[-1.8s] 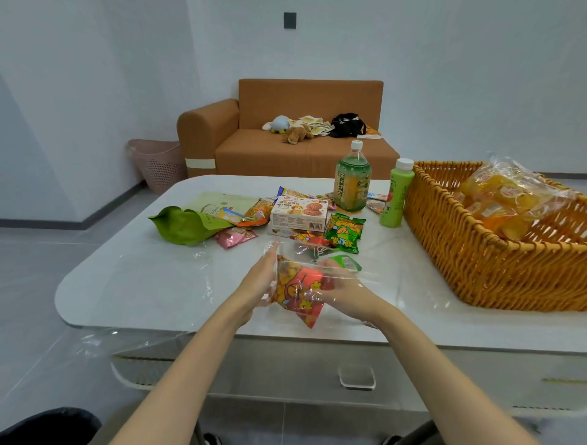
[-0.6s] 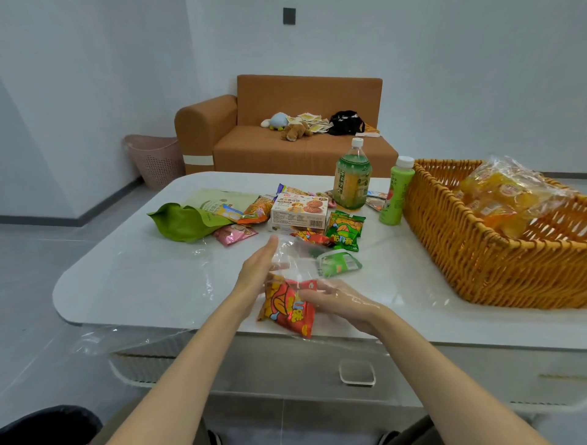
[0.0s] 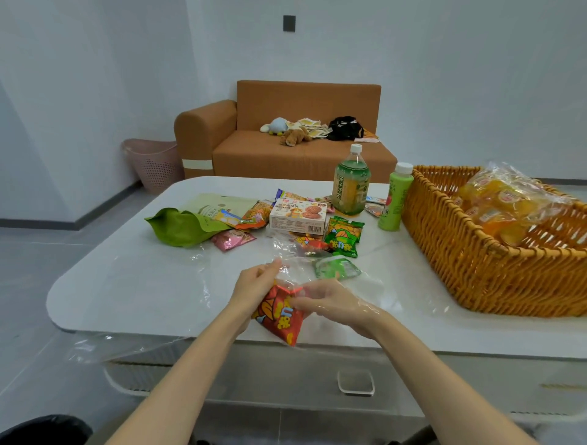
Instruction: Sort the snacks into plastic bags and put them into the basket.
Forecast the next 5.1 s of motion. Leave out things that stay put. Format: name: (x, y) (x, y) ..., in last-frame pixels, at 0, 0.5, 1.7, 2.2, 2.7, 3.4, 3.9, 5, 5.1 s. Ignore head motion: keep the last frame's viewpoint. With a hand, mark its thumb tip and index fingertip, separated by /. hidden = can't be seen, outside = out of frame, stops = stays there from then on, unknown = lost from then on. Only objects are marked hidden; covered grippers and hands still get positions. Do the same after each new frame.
clear plastic bag: (316, 286) (288, 338) (295, 361) (293, 357) (285, 317) (297, 305) (321, 316) (312, 304) (313, 309)
red snack packet: (281, 314) (245, 324) (242, 341) (238, 338) (234, 313) (250, 308) (283, 327) (288, 330) (284, 336)
red snack packet: (311, 244) (311, 244) (370, 290) (376, 284) (373, 293) (321, 290) (304, 281) (296, 288) (293, 293)
left hand: (280, 255)/(289, 267) (260, 269)/(251, 287) (268, 282)/(260, 297) (261, 276)/(253, 285) (241, 248)/(225, 279) (252, 245)/(251, 263) (286, 259)/(293, 275) (292, 255)/(293, 259) (292, 255)/(292, 259)
right hand: (288, 299)/(284, 303) (351, 257)/(349, 246) (400, 302)/(387, 303) (349, 291)/(346, 278) (363, 295)/(381, 285) (327, 285)/(329, 272) (315, 274)/(310, 268) (303, 277)/(300, 279) (299, 281)/(296, 285)

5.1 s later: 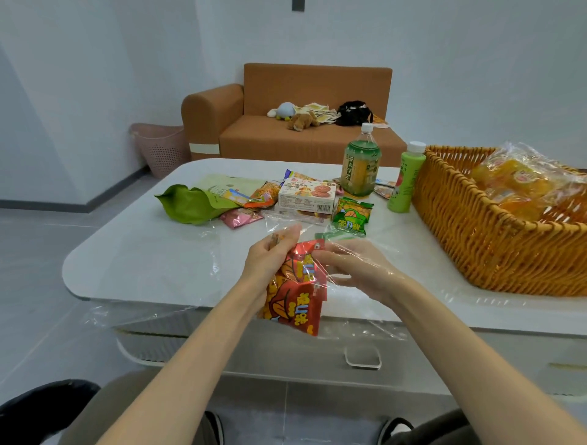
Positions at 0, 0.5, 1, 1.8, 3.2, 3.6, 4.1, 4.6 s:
clear plastic bag: (323, 280) (295, 285) (289, 305) (290, 294) (297, 271) (298, 270) (303, 267) (312, 252)
red snack packet: (293, 306) (248, 296) (240, 300) (237, 297) (251, 287) (261, 288) (271, 295) (278, 281)
red snack packet: (305, 261) (266, 259) (264, 267) (260, 262) (264, 247) (274, 247) (286, 255) (292, 244)
green snack packet: (341, 245) (341, 245) (336, 242) (369, 258) (315, 238) (308, 236) (300, 226) (302, 214)
left hand: (303, 227)/(302, 232) (263, 226)/(261, 236) (265, 233)/(264, 243) (264, 230)/(259, 242) (258, 210)/(264, 230) (258, 206)/(273, 225) (290, 230)/(287, 244) (288, 232)/(286, 230)
right hand: (310, 251)/(307, 256) (369, 234)/(364, 227) (333, 258)/(330, 238) (367, 253)/(374, 236) (322, 238)/(311, 231) (314, 238)/(303, 234) (312, 234)/(298, 229) (317, 229)/(308, 226)

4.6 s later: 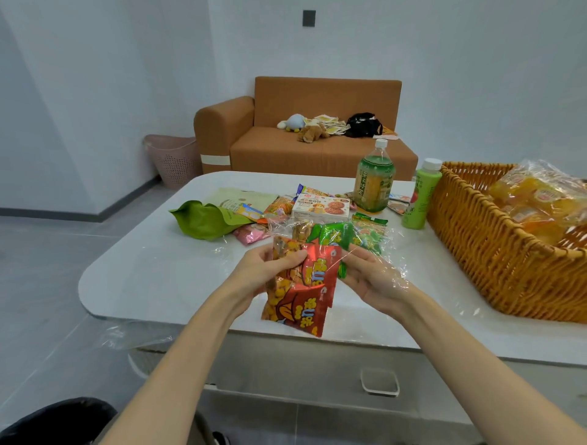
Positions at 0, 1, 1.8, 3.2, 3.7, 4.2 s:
clear plastic bag: (330, 275) (334, 279) (328, 281) (330, 297) (327, 289) (329, 298)
red snack packet: (296, 306) (309, 319) (304, 317) (297, 318) (294, 306) (299, 312)
red snack packet: (310, 267) (312, 283) (299, 276) (306, 280) (302, 275) hidden
green snack packet: (321, 237) (305, 243) (283, 242) (301, 248) (295, 257) (283, 254)
left hand: (307, 256)/(303, 252) (317, 262)/(311, 254) (298, 242)/(287, 251) (302, 248)/(296, 255) (287, 243)/(272, 225) (323, 266)/(319, 247)
right hand: (335, 252)/(326, 248) (322, 255)/(320, 252) (317, 277)/(315, 266) (314, 273)/(311, 279) (377, 255)/(374, 251) (351, 245)/(354, 223)

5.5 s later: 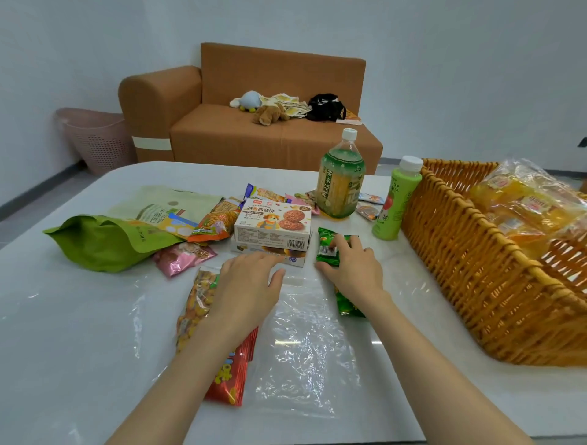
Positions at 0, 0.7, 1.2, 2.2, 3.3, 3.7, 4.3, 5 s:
clear plastic bag: (280, 344) (280, 344) (280, 344) (278, 326) (275, 337) (271, 338) (278, 345) (268, 330)
red snack packet: (225, 372) (225, 372) (225, 372) (225, 372) (225, 372) (225, 372) (221, 386) (217, 401)
red snack packet: hidden hidden hidden (237, 346) (237, 346) (237, 346) (263, 343) (236, 341)
green snack packet: (330, 247) (345, 261) (317, 272) (413, 371) (377, 362) (367, 344) (326, 369) (283, 373)
left hand: (282, 263)/(285, 248) (282, 279)/(288, 258) (299, 299)/(263, 235) (351, 383)/(319, 309) (328, 377)/(320, 388) (336, 391)/(326, 395) (275, 332)/(264, 332) (272, 347)/(230, 290)
right hand: (319, 258)/(333, 242) (361, 271)/(357, 268) (353, 243)/(352, 248) (408, 366)/(423, 306) (382, 336)/(397, 345) (376, 340)/(376, 335) (344, 363)/(352, 366) (307, 383)/(315, 378)

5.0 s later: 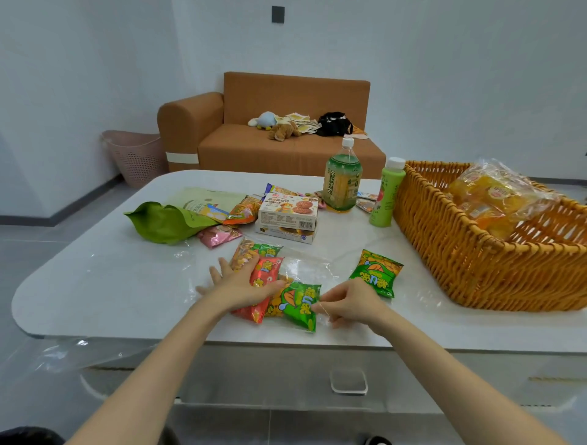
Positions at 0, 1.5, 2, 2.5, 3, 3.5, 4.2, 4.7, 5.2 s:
clear plastic bag: (284, 283) (290, 285) (281, 281) (290, 291) (284, 290) (286, 288) (320, 301) (301, 290) (302, 295)
red snack packet: (252, 310) (238, 292) (238, 292) (246, 303) (250, 305) (258, 310) (267, 293) (274, 281) (272, 277)
red snack packet: (264, 272) (256, 273) (256, 273) (266, 269) (267, 267) (270, 273) (309, 267) (304, 270) (306, 273)
green snack packet: (259, 250) (259, 250) (259, 250) (273, 251) (273, 251) (271, 251) (318, 253) (328, 262) (334, 272)
green snack packet: (376, 273) (382, 316) (329, 290) (309, 276) (308, 278) (307, 275) (342, 292) (324, 301) (319, 309)
green snack packet: (295, 303) (298, 312) (298, 312) (298, 312) (298, 312) (298, 312) (315, 320) (287, 310) (277, 311)
left hand: (288, 282)/(258, 251) (319, 296)/(312, 292) (322, 289)/(317, 294) (278, 278)/(256, 244) (283, 273)/(259, 244) (294, 292)/(272, 253) (319, 293)/(320, 266) (292, 367)/(302, 336) (259, 328)/(265, 326)
right hand: (313, 308)/(318, 308) (374, 311)/(380, 301) (331, 298)/(331, 294) (326, 278)/(324, 281) (321, 292)/(327, 305) (322, 284)/(323, 295) (365, 318)/(346, 293) (340, 347)/(325, 297) (338, 316)/(336, 330)

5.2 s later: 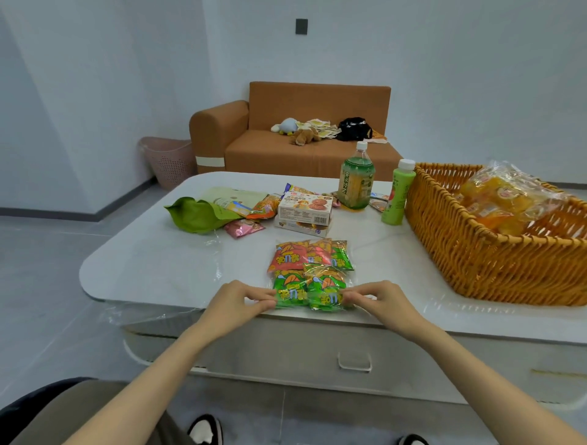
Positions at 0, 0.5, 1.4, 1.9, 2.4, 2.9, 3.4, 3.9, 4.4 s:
red snack packet: (316, 254) (313, 252) (309, 254) (309, 253) (314, 251) (314, 251) (306, 250) stops
green snack packet: (339, 254) (337, 254) (335, 255) (334, 253) (338, 255) (338, 255) (339, 247) (336, 242) (332, 243)
green snack packet: (327, 287) (326, 285) (322, 288) (320, 286) (322, 282) (323, 288) (317, 297) (317, 288) (325, 286)
left hand: (275, 302)/(280, 301) (267, 287)/(266, 285) (256, 292)/(258, 298) (262, 285)/(252, 283) (290, 277)/(277, 263) (254, 287)/(280, 258) (301, 250)/(300, 235) (304, 260)/(304, 239) (296, 259)/(296, 244)
right hand: (343, 295)/(340, 306) (345, 282)/(350, 298) (336, 286)/(346, 297) (352, 298)/(332, 272) (345, 316)/(312, 289) (353, 302)/(338, 299) (319, 256)/(316, 242) (318, 259)/(312, 243) (334, 263)/(336, 261)

